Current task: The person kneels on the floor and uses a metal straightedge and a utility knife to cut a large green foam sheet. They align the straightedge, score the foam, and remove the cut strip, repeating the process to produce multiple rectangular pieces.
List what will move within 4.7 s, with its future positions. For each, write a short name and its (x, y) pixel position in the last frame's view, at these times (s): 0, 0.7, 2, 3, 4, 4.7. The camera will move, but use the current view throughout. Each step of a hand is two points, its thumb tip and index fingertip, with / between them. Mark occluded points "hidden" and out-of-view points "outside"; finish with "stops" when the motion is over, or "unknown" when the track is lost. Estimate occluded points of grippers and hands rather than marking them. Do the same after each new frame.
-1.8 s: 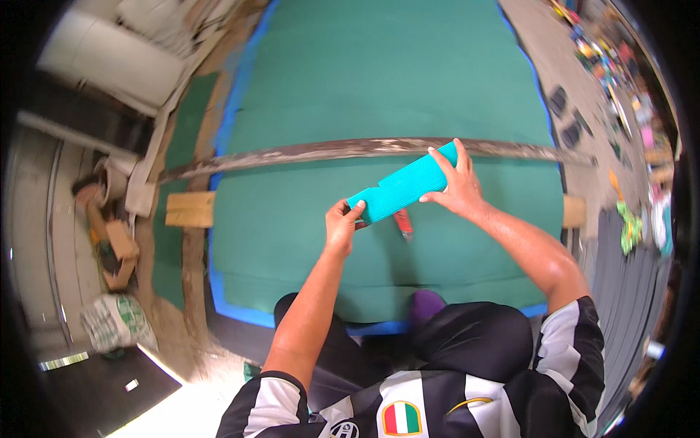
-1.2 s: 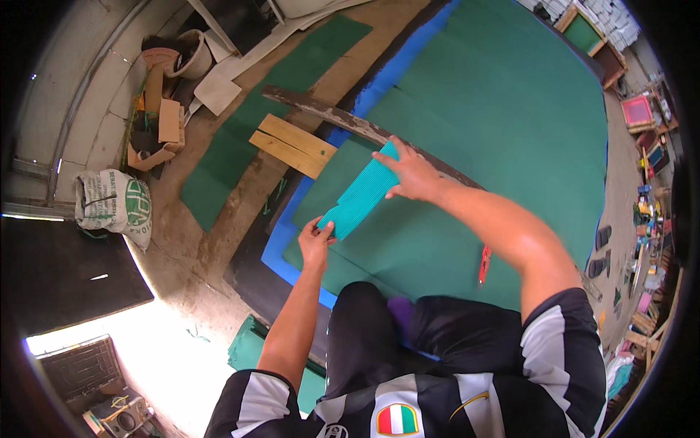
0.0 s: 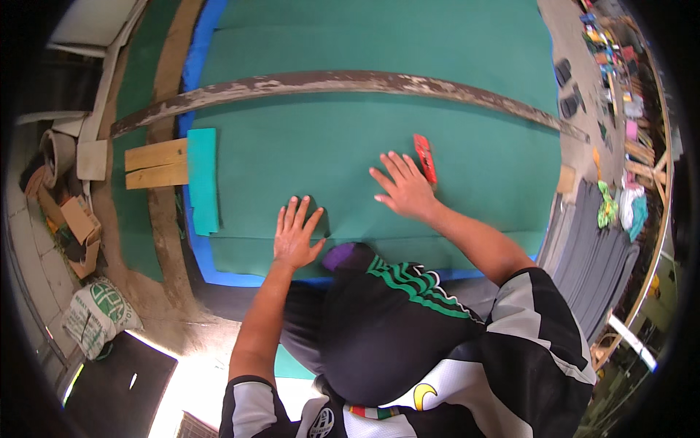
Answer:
teal rectangular template strip: (203, 181) (203, 181) (203, 181) (203, 181) (205, 193) (211, 204)
long worn metal straightedge: (361, 81) (361, 81) (361, 81) (336, 89) (316, 63) (316, 63)
large green foam sheet: (366, 142) (374, 143) (372, 154) (344, 147) stops
left hand: (323, 240)/(320, 208) (328, 244)/(330, 217) (318, 241)/(330, 223) (316, 186)/(297, 154) (208, 231)/(203, 232) (213, 242)/(218, 237)
right hand: (379, 200)/(372, 170) (410, 238)/(396, 228) (439, 242)/(429, 223) (360, 107)/(357, 75) (249, 168)/(209, 156) (233, 166)/(199, 162)

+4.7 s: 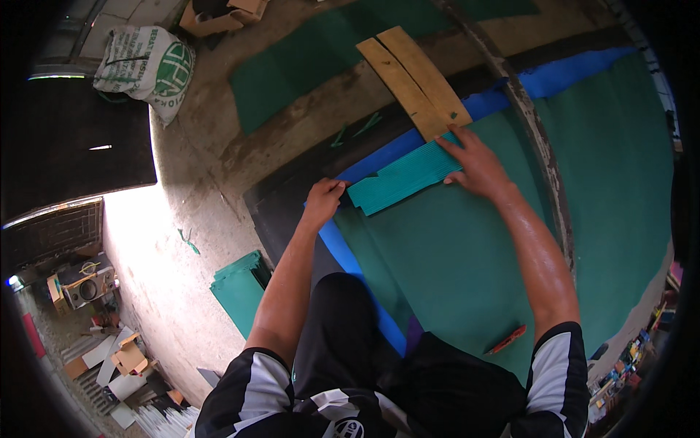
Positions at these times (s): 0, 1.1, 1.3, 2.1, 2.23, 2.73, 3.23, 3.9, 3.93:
teal rectangular template strip: (405, 177) (413, 170) (415, 171) (403, 167) (394, 165) (385, 162) (399, 164) (405, 168) (405, 167)
red utility knife: (506, 339) (506, 339) (506, 339) (506, 339) (506, 339) (500, 347) (514, 288) (470, 151) (470, 151)
left hand: (342, 183)/(347, 184) (427, 139)/(407, 147) (426, 140)/(407, 153) (417, 134)/(390, 142) (413, 131)/(386, 138) (414, 125)/(384, 126) (421, 135)/(387, 136) (429, 145)/(395, 148) (430, 145)/(395, 148)
right hand: (450, 180)/(438, 137) (438, 182)/(450, 146) (438, 183)/(449, 148) (470, 235)/(477, 209) (485, 271)/(490, 249) (494, 344)/(494, 333) (502, 290)/(508, 277) (470, 172)/(457, 138) (470, 171)/(457, 138)

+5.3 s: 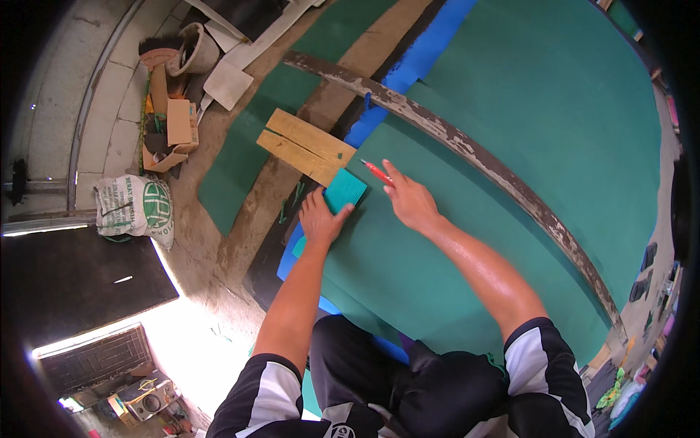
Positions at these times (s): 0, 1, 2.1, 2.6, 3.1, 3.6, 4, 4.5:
teal rectangular template strip: (330, 212) (452, 389) hidden hidden hidden hidden (608, 394) (558, 365)
red utility knife: (380, 174) (614, 357) hidden hidden hidden hidden outside (533, 398)
left hand: (351, 203)/(322, 192) (356, 409)/(329, 379) unknown
right hand: (391, 188)/(385, 168) (565, 364)/(569, 342) unknown

